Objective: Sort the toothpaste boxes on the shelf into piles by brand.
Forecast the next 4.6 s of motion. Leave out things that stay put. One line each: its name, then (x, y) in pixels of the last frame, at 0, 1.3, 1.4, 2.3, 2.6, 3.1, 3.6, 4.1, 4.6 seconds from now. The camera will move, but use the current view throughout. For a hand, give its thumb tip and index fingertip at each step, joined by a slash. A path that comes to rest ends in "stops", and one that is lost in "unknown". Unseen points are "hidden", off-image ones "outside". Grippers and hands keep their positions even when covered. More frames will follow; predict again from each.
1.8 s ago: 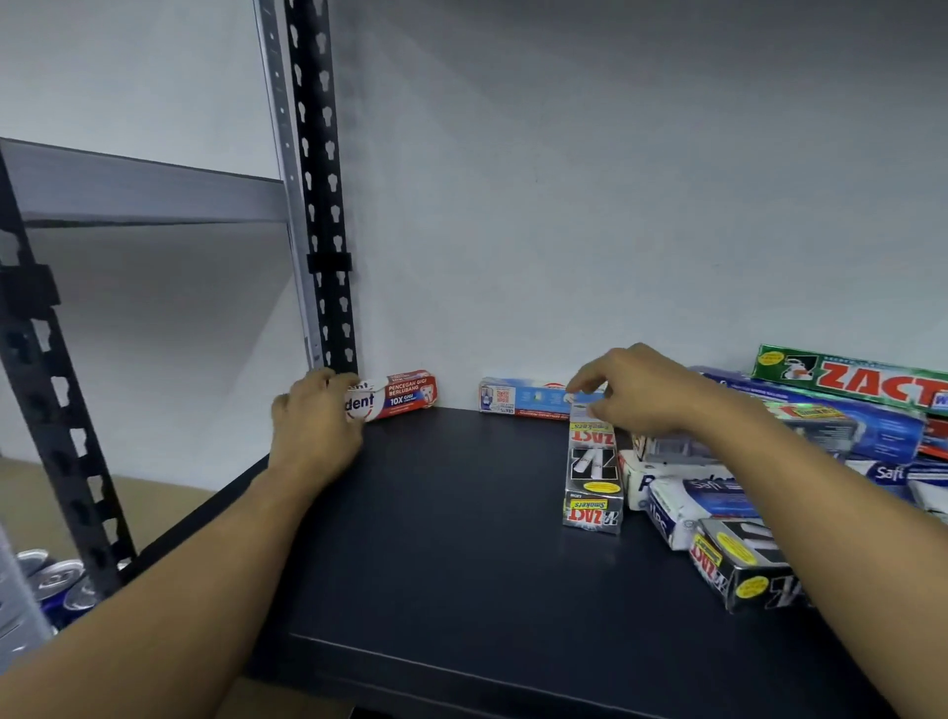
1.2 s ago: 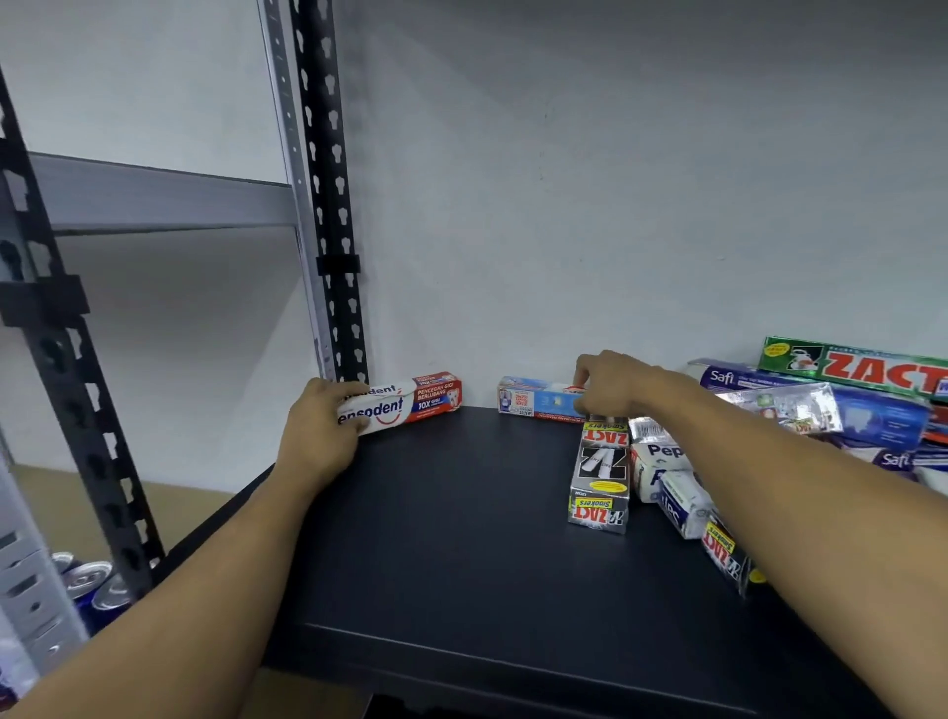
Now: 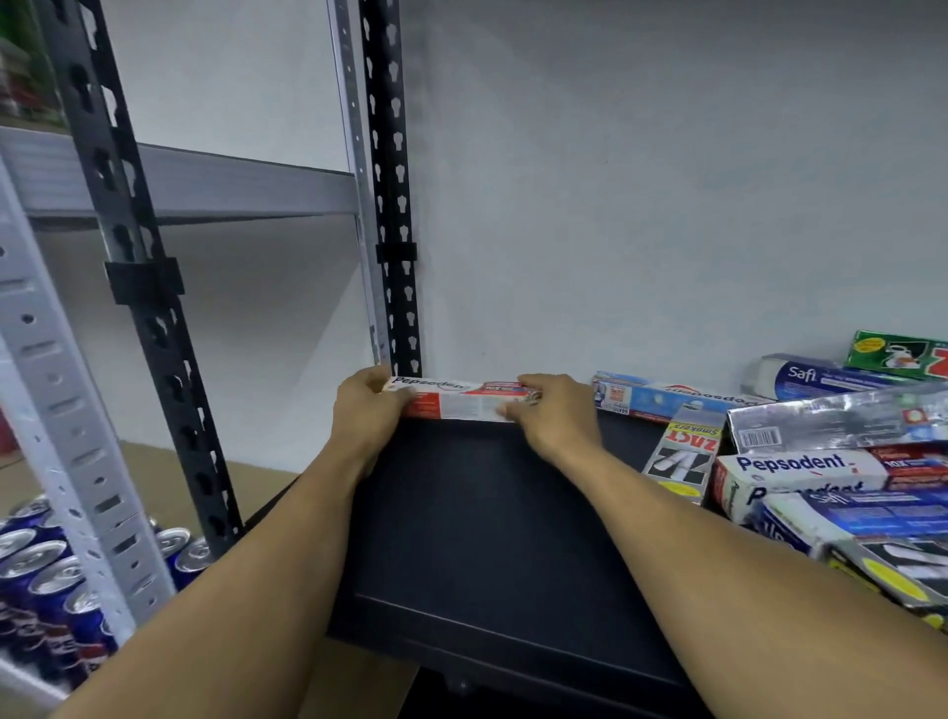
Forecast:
black and silver Zact Smokers box: (684, 455) (684, 455) (684, 455) (684, 455) (684, 455) (726, 485) (768, 515) (742, 522) (742, 522)
black and silver Zact Smokers box: (844, 421) (844, 421) (844, 421) (844, 421) (844, 421) (844, 421) (844, 421) (859, 430) (854, 444)
left hand: (412, 400)/(402, 383) (415, 389)/(416, 379) (414, 388)/(411, 377) (405, 383)/(401, 359) (554, 437)/(555, 401) (716, 522)/(711, 472) (782, 562)/(776, 509) (805, 437)/(806, 387) (780, 432)/(807, 388)
right hand: (502, 404)/(523, 375) (536, 401)/(521, 390) (536, 401)/(520, 389) (532, 376)/(547, 344) (644, 397)/(628, 374) (896, 514)/(858, 482) outside/(945, 485) outside outside

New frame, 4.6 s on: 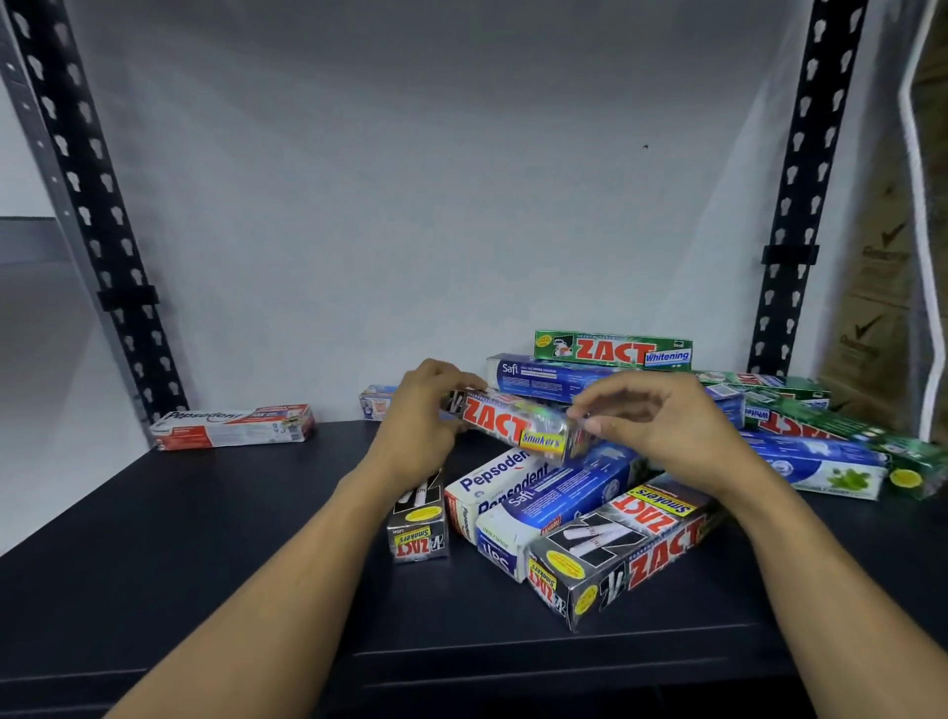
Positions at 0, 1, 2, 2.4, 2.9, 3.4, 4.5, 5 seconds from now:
light blue and white Pepsodent box: (385, 402) (385, 402) (437, 401) (432, 414) (342, 344) (245, 423) (195, 467) (200, 451)
black and silver Zact Smokers box: (419, 514) (419, 514) (419, 514) (419, 514) (419, 514) (438, 485) (462, 427) (462, 427)
black and silver Zact Smokers box: (514, 421) (467, 444) (531, 429) (587, 414) (609, 410) stops
left hand: (469, 422)/(481, 383) (382, 480)/(399, 413) (394, 417)/(416, 381) (414, 417)/(422, 387) (331, 371)/(326, 367) (247, 436)/(238, 428) (104, 474)/(92, 448) (123, 446)/(101, 439)
right hand: (589, 427)/(578, 403) (604, 401)/(608, 349) (544, 445)/(519, 400) (589, 425)/(575, 387) (356, 441)/(344, 416) (416, 469)/(401, 459) (264, 439)/(256, 436) (265, 464)/(280, 416)

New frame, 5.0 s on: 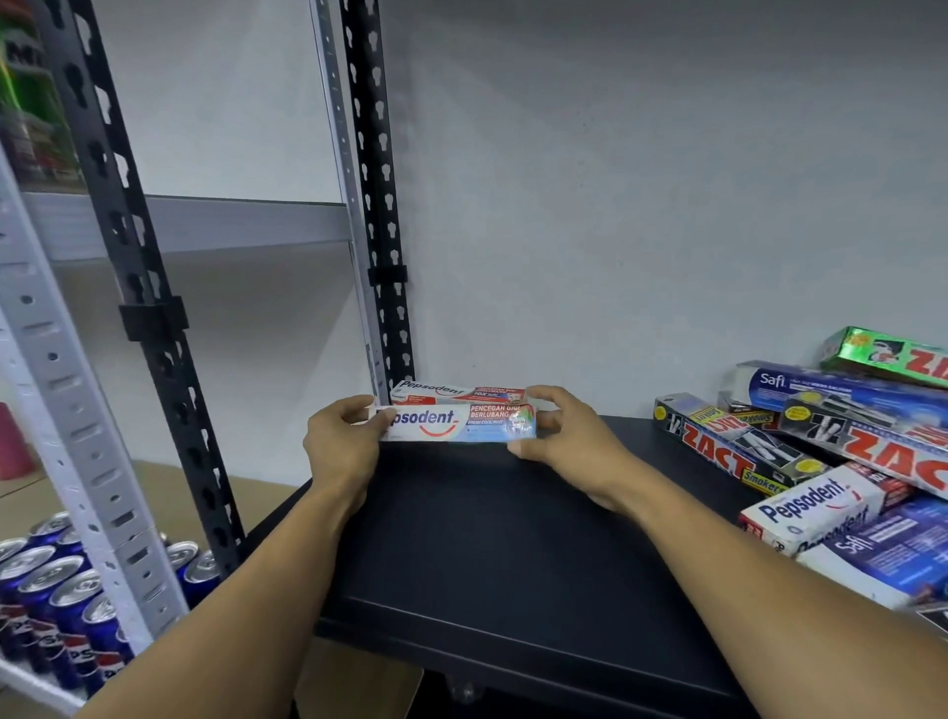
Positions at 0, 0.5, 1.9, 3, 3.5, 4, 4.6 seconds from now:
red and white Pepsodent box: (827, 507) (827, 507) (827, 507) (859, 509) (791, 502) (650, 495) (551, 504)
black and silver Zact Smokers box: (881, 445) (881, 445) (881, 445) (855, 441) (888, 465) stops
blue and white Safi box: (892, 551) (892, 551) (892, 551) (892, 551) (892, 593) (880, 568) (905, 557)
left hand: (389, 407)/(369, 398) (388, 427)/(399, 409) (381, 426)/(369, 403) (837, 540)/(831, 500) (700, 467)/(719, 464) (541, 457)/(561, 460) (472, 468)/(469, 468)
right hand: (510, 445)/(519, 400) (512, 443)/(509, 416) (504, 440)/(505, 410) outside/(913, 506) (932, 585)/(849, 530) (911, 531)/(909, 544) (640, 524)/(621, 476)

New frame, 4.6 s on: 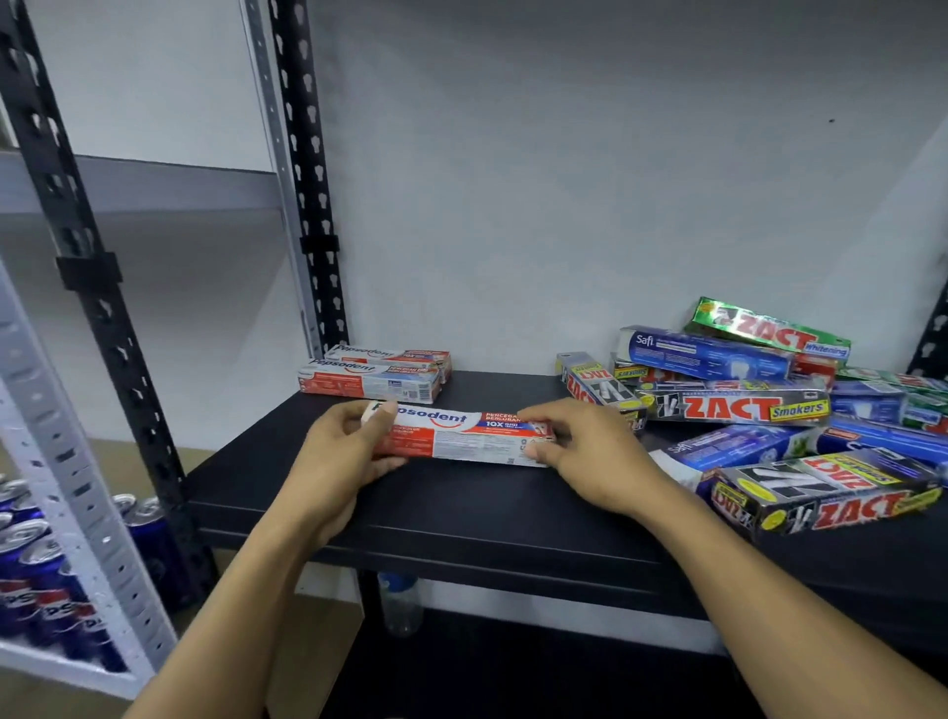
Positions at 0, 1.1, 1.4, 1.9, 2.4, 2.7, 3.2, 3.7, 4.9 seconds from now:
red and white Pepsodent box: (459, 436) (356, 402) (353, 402) (358, 405) (354, 405) stops
black and silver Zact Smokers box: (736, 402) (736, 402) (736, 402) (736, 402) (736, 402) (736, 402) (736, 402) (736, 402) (710, 409)
left hand: (392, 407)/(391, 410) (287, 402)/(283, 392) (287, 401)/(285, 388) (292, 401)/(280, 386) (291, 401)/(275, 385) (292, 402)/(274, 386) (293, 403)/(275, 390) (370, 409)/(365, 367) (697, 424)/(710, 389)
right hand: (527, 447)/(516, 412) (400, 420)/(403, 393) (404, 419)/(409, 390) (414, 417)/(420, 392) (411, 416)/(417, 395) (410, 416)/(415, 393) (408, 419)/(412, 391) (521, 405)/(519, 372) (873, 431)/(863, 393)

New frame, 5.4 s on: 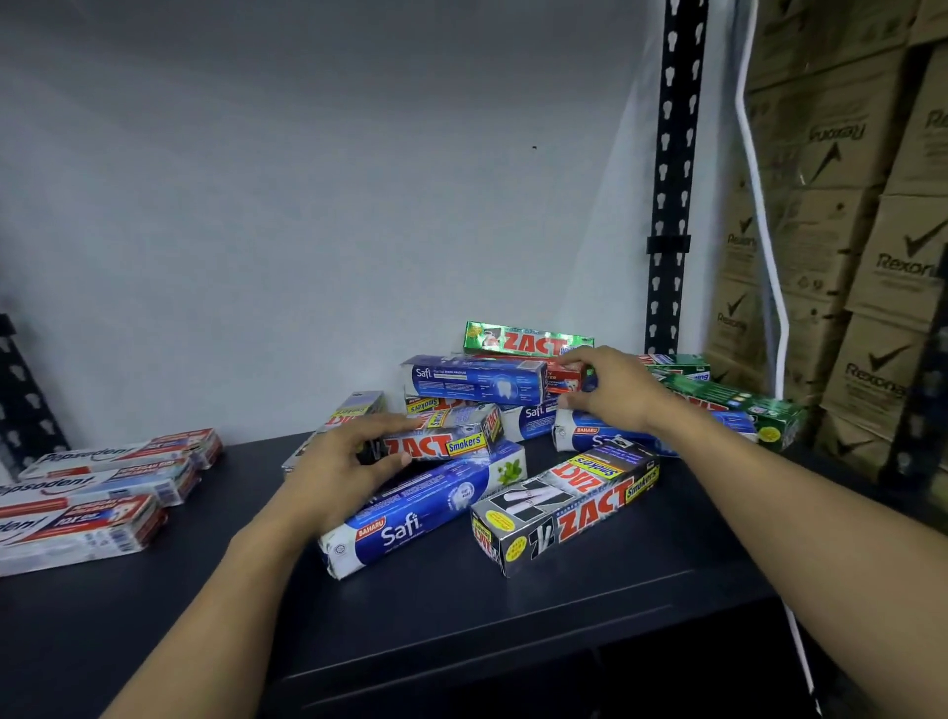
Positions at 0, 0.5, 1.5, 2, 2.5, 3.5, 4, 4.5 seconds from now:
red and white Pepsodent Cavity Fighter box: (560, 377) (577, 366) (253, 493) (88, 558) (47, 605) outside stops
black and silver Zact Smokers box: (432, 436) (428, 437) (385, 450) stops
left hand: (408, 453)/(419, 417) (407, 449)/(418, 422) (164, 516)/(139, 480) outside outside outside outside outside
right hand: (560, 401)/(558, 361) (633, 366)/(637, 339) (343, 520)/(334, 458) (190, 527)/(200, 484) (155, 545)/(171, 558) (82, 610)/(75, 551) (75, 612)/(61, 550) (69, 614)/(52, 552)

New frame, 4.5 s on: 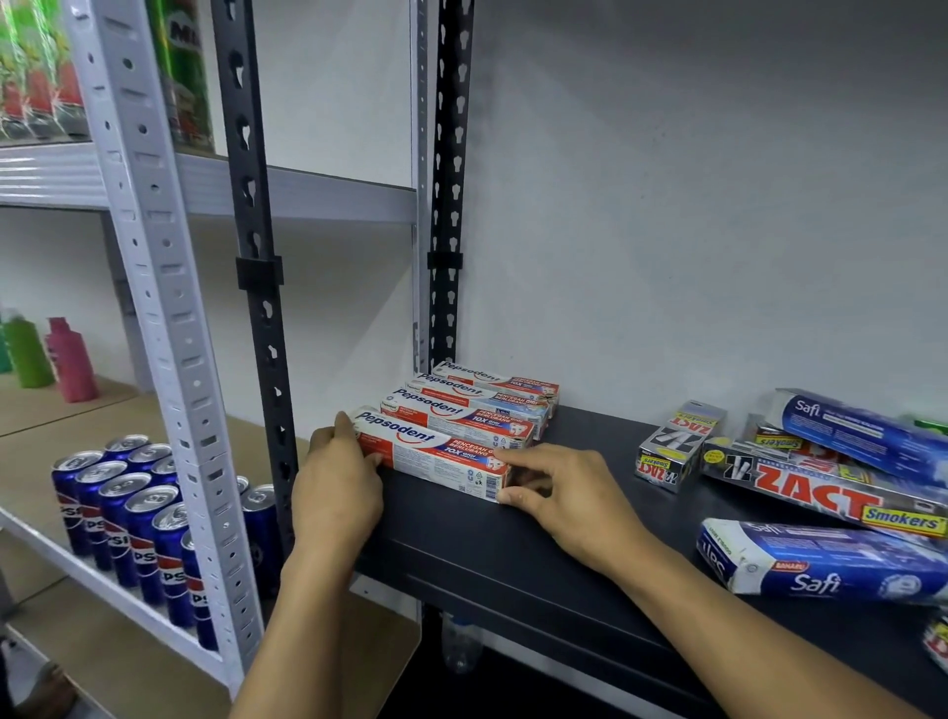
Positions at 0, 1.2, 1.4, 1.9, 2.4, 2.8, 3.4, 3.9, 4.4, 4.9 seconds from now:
black and silver Zact Smokers box: (680, 443) (680, 443) (680, 443) (680, 443) (678, 435) (684, 433) (651, 429) (664, 437) (654, 429) (649, 426)
black and silver Zact Smokers box: (822, 488) (822, 488) (822, 488) (822, 488) (899, 508) (881, 512) outside stops
black and silver Zact Smokers box: (938, 637) (938, 637) (938, 637) outside outside outside outside hidden hidden hidden
blue and white Safi box: (832, 563) (843, 579) (924, 620) outside outside stops
left hand: (373, 451)/(340, 409) (776, 611)/(749, 499) (881, 659)/(860, 553) (820, 556)/(817, 497) (666, 467)/(666, 433) (657, 464)/(669, 421) (635, 450)/(627, 392) (618, 429)/(612, 425) (601, 410)/(599, 408) (595, 409)/(591, 409)
right hand: (499, 494)/(493, 442) (875, 631)/(833, 530) (927, 661)/(899, 573) outside (873, 518)/(842, 445) (888, 545)/(825, 462) (707, 448)/(701, 408) (730, 449)/(729, 435) (725, 446)/(727, 425) (720, 443)/(719, 423)

